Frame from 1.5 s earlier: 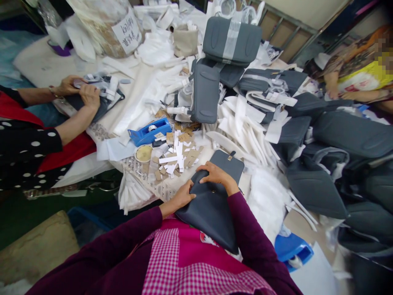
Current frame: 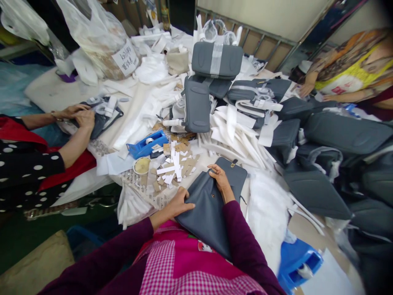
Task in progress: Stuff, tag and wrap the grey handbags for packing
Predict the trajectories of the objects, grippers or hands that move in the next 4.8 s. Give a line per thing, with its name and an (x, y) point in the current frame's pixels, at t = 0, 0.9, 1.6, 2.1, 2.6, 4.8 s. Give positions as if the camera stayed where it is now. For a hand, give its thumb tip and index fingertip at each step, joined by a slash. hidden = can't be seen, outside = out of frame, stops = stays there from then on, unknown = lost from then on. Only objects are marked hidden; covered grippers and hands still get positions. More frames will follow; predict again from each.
grey flap handbag with gold clasp: (210, 205) (217, 201) (216, 203) (221, 200) (218, 200) (225, 196)
left hand: (195, 205)/(188, 200) (209, 191)/(206, 183) (212, 187)/(206, 183) (216, 179)/(215, 178) (216, 178)/(214, 176) (226, 207)/(234, 198)
right hand: (209, 174)/(209, 168) (239, 210)/(245, 204) (238, 201)/(241, 200) (245, 203)/(245, 197) (220, 197)/(225, 185) unknown

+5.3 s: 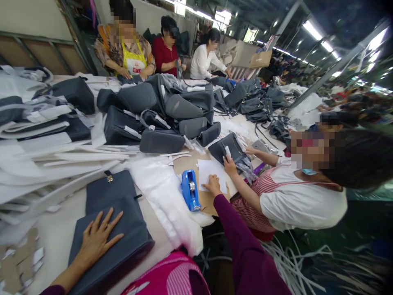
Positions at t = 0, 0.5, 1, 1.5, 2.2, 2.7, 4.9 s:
white tissue paper sheet: (211, 175) (211, 175) (211, 175) (211, 175) (211, 175) (212, 174) (102, 209)
left hand: (120, 231)/(119, 216) (119, 230)/(120, 216) (122, 230)/(122, 213) (122, 232)/(123, 214) (127, 237)/(121, 216) (126, 240)/(120, 216) (116, 239)/(118, 222)

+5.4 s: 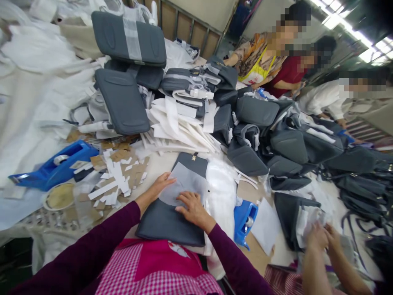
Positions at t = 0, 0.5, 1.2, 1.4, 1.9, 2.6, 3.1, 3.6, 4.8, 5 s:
white tissue paper sheet: (183, 187) (179, 192) (178, 196) (178, 196) (179, 195) (178, 198) (178, 197) (179, 200) stops
left hand: (175, 179)/(176, 177) (170, 183)/(170, 175) (183, 184)/(183, 177) (183, 185)/(180, 177) (184, 185)/(179, 177) (182, 177)/(178, 178) (183, 185)/(181, 172) (185, 199)/(190, 183) (175, 209)/(180, 195) (172, 211)/(172, 189)
right hand: (177, 208)/(176, 200) (180, 196)/(181, 183) (186, 188)/(190, 178) (186, 185)/(192, 181) (187, 186)/(193, 182) (191, 185)/(194, 183) (198, 183)/(195, 185) (198, 185)/(194, 185) (186, 203)/(180, 195) (182, 204)/(178, 196)

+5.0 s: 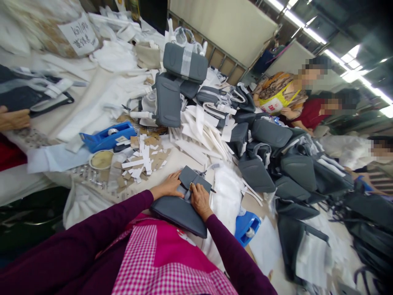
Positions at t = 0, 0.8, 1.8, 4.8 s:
grey flap handbag with gold clasp: (184, 203) (185, 205) (185, 203) (184, 195)
left hand: (183, 197)/(186, 179) (182, 196)/(182, 172) (181, 192)/(185, 172) (161, 188)/(165, 189)
right hand: (194, 192)/(191, 185) (194, 186)/(192, 186) (192, 194)/(189, 191) (180, 192)/(184, 180)

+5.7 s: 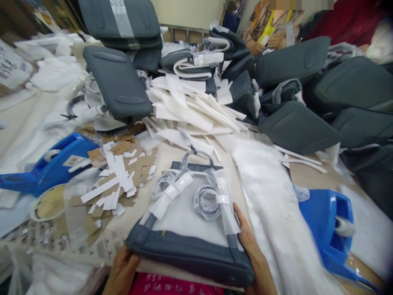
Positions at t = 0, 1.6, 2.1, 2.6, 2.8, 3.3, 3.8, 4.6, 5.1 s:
brown and white hang tag with string: hidden hidden hidden (57, 145) outside hidden hidden hidden (262, 215)
left hand: (140, 245)/(147, 230) (105, 182)/(112, 178) (131, 141)/(129, 139) (53, 119)/(48, 124) outside unknown

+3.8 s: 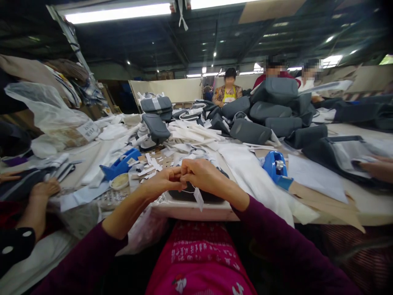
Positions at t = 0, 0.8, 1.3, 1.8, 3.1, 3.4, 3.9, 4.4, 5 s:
brown and white hang tag with string: (198, 197) (205, 187) (217, 142) (209, 150) (203, 139) (198, 143) (202, 143) (209, 144) (217, 143)
left hand: (188, 186)/(190, 179) (203, 160)/(202, 164) (197, 130)/(197, 130) (199, 153)/(202, 153) (197, 142)/(196, 139) (194, 141)/(193, 138) (198, 142)/(198, 143) (207, 147)/(210, 148) (198, 151)/(200, 149)
right hand: (184, 178)/(184, 178) (198, 180)/(194, 177) (210, 129)/(211, 133) (204, 151)/(206, 150) (202, 140)/(204, 142) (201, 147)/(202, 146) (203, 148)/(202, 145) (209, 144)/(208, 146) (215, 144)/(214, 144)

